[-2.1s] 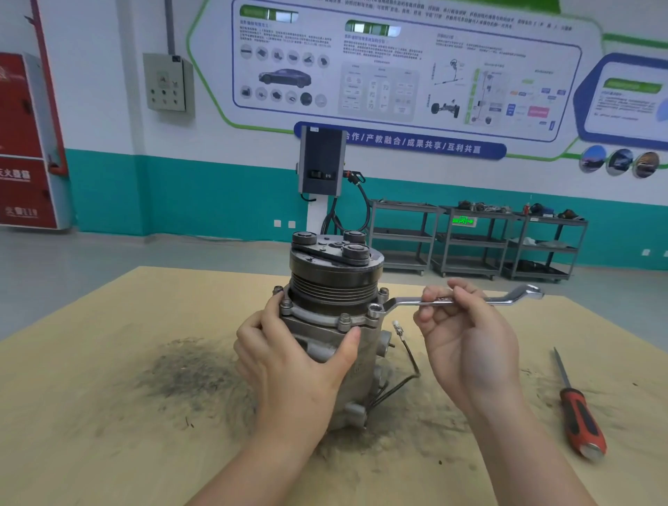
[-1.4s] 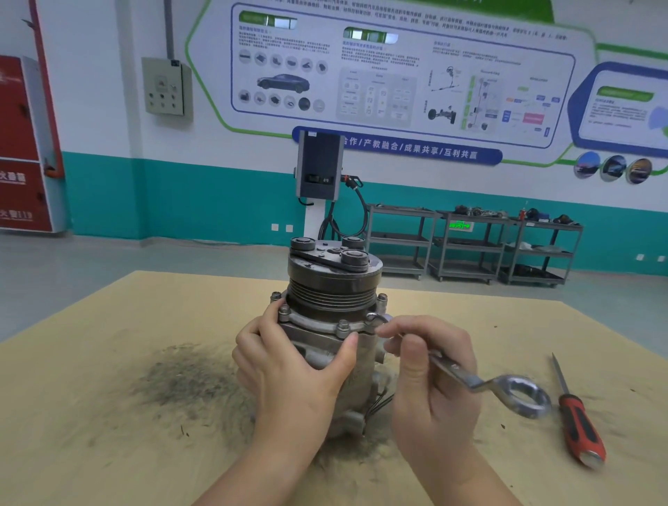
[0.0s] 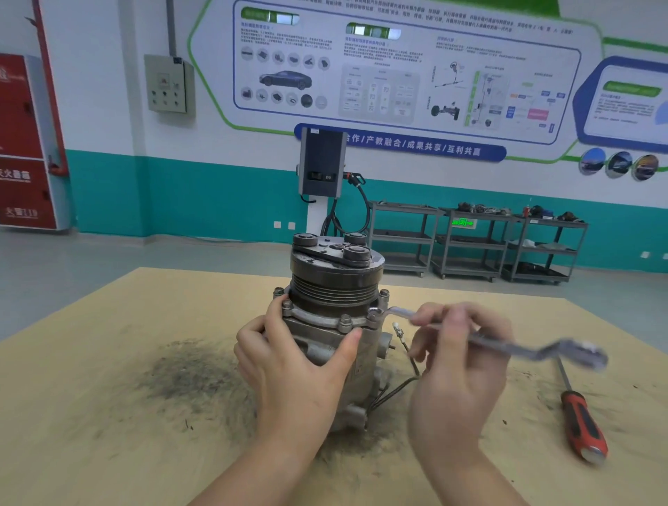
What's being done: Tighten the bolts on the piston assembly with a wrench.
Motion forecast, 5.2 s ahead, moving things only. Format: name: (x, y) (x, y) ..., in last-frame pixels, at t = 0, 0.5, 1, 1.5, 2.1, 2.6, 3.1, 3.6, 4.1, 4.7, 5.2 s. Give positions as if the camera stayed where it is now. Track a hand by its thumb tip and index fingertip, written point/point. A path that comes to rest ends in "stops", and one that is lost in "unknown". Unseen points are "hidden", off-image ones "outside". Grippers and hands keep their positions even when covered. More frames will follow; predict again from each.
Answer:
silver offset ring wrench: (480, 338) (485, 318) (454, 305) (462, 374) (469, 312) (469, 342) (476, 312) (399, 383) (473, 307) (480, 306) (449, 364)
left hand: (358, 339)/(282, 294) (358, 338)/(281, 292) (357, 337)/(282, 293) (359, 336)/(280, 290) (359, 337)/(282, 294) (393, 338)/(304, 310) (337, 316)/(291, 263) (347, 338)/(289, 272) (330, 318)/(291, 274) (327, 316)/(300, 284) (328, 313)/(300, 281)
right hand: (459, 306)/(450, 310) (470, 306)/(469, 301) (446, 298)/(447, 291) (429, 326)/(414, 308) (463, 296)/(457, 299) (443, 309)/(421, 303) (465, 306)/(467, 291) (382, 334)/(363, 326) (464, 296)/(461, 277) (481, 288)/(475, 297) (406, 323)/(393, 314)

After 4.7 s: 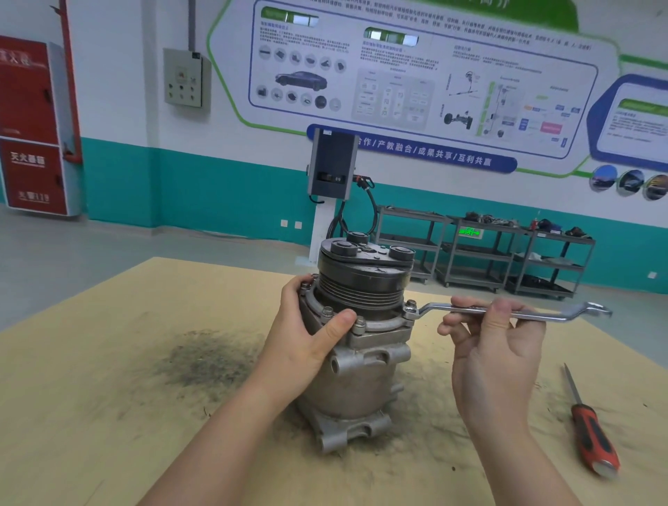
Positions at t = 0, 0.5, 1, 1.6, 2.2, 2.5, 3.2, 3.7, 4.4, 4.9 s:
silver offset ring wrench: (504, 313) (480, 366) (490, 316) (475, 360) (479, 315) (485, 365) (489, 327) (493, 323) (511, 358) (469, 296)
left hand: (354, 314)/(325, 281) (355, 311)/(325, 278) (350, 311)/(328, 277) (349, 309)/(307, 264) (337, 299)/(309, 263) (336, 302)/(319, 270) (335, 303)/(316, 266) stops
right hand: (505, 296)/(499, 304) (437, 325)/(425, 315) (477, 311)/(485, 301) (437, 321)/(413, 323) (465, 305)/(469, 301) (446, 321)/(418, 325) (476, 303)/(471, 307) (476, 299)/(474, 308) (488, 303)/(466, 317) (443, 275)/(448, 285)

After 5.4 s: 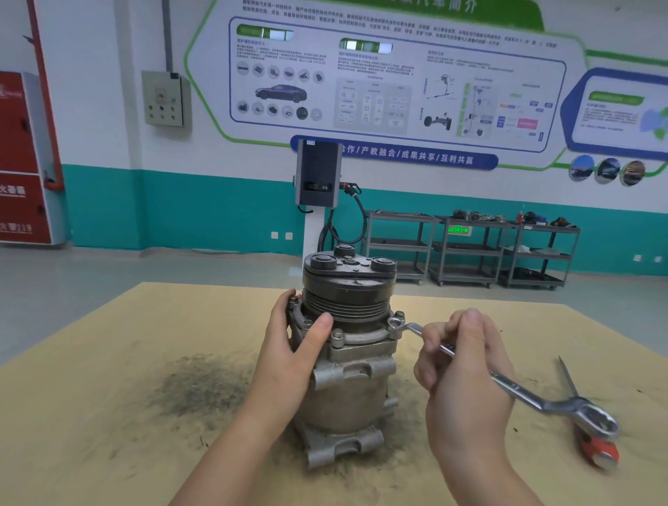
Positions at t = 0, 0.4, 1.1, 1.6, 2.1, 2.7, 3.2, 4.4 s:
silver offset ring wrench: (491, 375) (405, 387) (472, 313) (431, 408) (482, 323) (442, 293) (414, 289) (446, 370)
left hand: (325, 319)/(303, 284) (326, 316)/(310, 289) (325, 318)/(308, 289) (327, 319)/(306, 289) (298, 306)/(298, 286) (295, 306)/(304, 285) (292, 310)/(303, 291) (291, 328)/(297, 295)
right hand: (469, 312)/(448, 339) (384, 323)/(376, 345) (437, 308)/(443, 297) (406, 336)/(389, 343) (445, 304)/(450, 297) (412, 288)/(412, 276) (390, 286)/(389, 275) (401, 315)/(395, 342)

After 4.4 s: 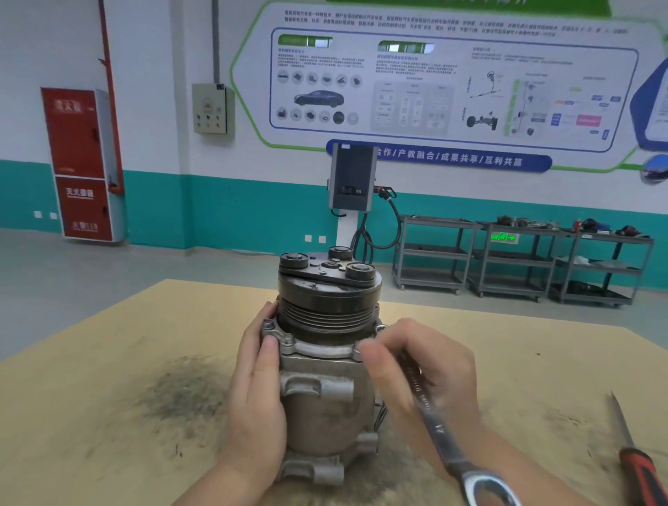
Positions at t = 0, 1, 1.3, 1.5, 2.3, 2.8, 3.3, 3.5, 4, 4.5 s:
silver offset ring wrench: (426, 409) (449, 317) (449, 315) (462, 308) (488, 307) (473, 311) (478, 386) (517, 314) (471, 315) (514, 342)
left hand: (266, 338)/(279, 301) (261, 347)/(280, 302) (270, 358)/(282, 306) (282, 362)/(285, 310) (283, 352)/(285, 309) (260, 312)/(261, 276) (312, 352)/(287, 280) (312, 350)/(291, 283) stops
right hand: (371, 334)/(372, 366) (409, 300)/(410, 294) (414, 306)/(414, 295) (427, 297)/(423, 288) (440, 290)/(438, 277) (430, 294)/(426, 285) (416, 310)/(403, 303) (459, 282)/(463, 263) (429, 296)/(426, 282) (446, 296)/(443, 294)

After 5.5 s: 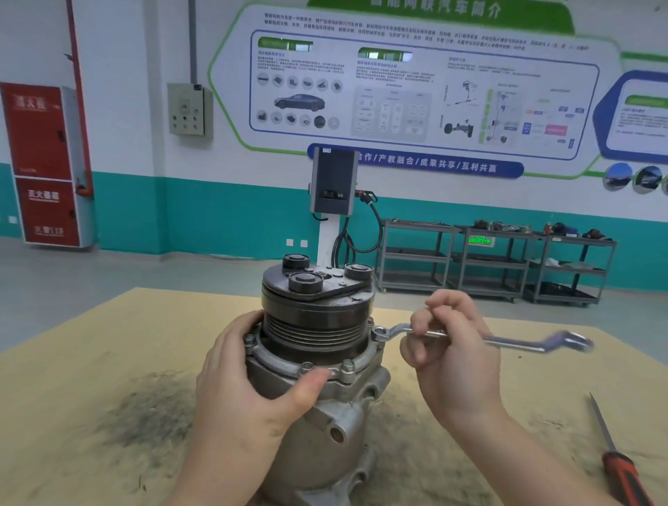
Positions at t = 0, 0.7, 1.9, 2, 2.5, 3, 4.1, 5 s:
silver offset ring wrench: (478, 339) (470, 294) (482, 310) (467, 294) (423, 310) (480, 328) (440, 316) (432, 461)
left hand: (323, 379)/(280, 307) (326, 383)/(281, 312) (321, 379)/(279, 312) (322, 379)/(281, 313) (285, 364)/(275, 308) (285, 362)/(276, 307) (288, 341)/(241, 296) (308, 388)/(280, 307)
right hand: (426, 311)/(429, 303) (444, 250)/(428, 279) (448, 287)/(448, 289) (448, 275)/(446, 271) (420, 302)/(410, 297) (469, 304)/(463, 315) (433, 306)/(435, 295) (382, 350)/(375, 335)

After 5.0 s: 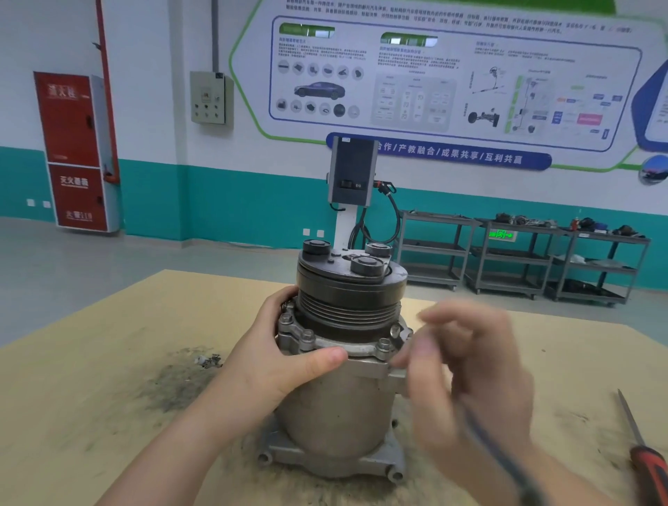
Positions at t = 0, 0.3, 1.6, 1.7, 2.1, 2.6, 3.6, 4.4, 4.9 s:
silver offset ring wrench: (475, 430) (514, 308) (530, 315) (528, 311) (474, 304) (498, 366) (524, 336) (512, 304) (511, 319)
metal compressor piston assembly with pulley: (341, 361) (343, 360) (353, 346) stops
left hand: (344, 363)/(314, 288) (343, 361)/(310, 289) (354, 340)/(322, 285) (356, 342)/(322, 285) (355, 336)/(319, 284) (351, 338)/(320, 288) (346, 340)/(318, 285) stops
right hand: (422, 327)/(418, 311) (472, 286)/(472, 272) (512, 290)/(510, 292) (514, 288)/(506, 294) (475, 288)/(470, 291) (448, 322)/(421, 331) (495, 291)/(484, 299) (478, 292)/(475, 276) (480, 299)/(474, 292)

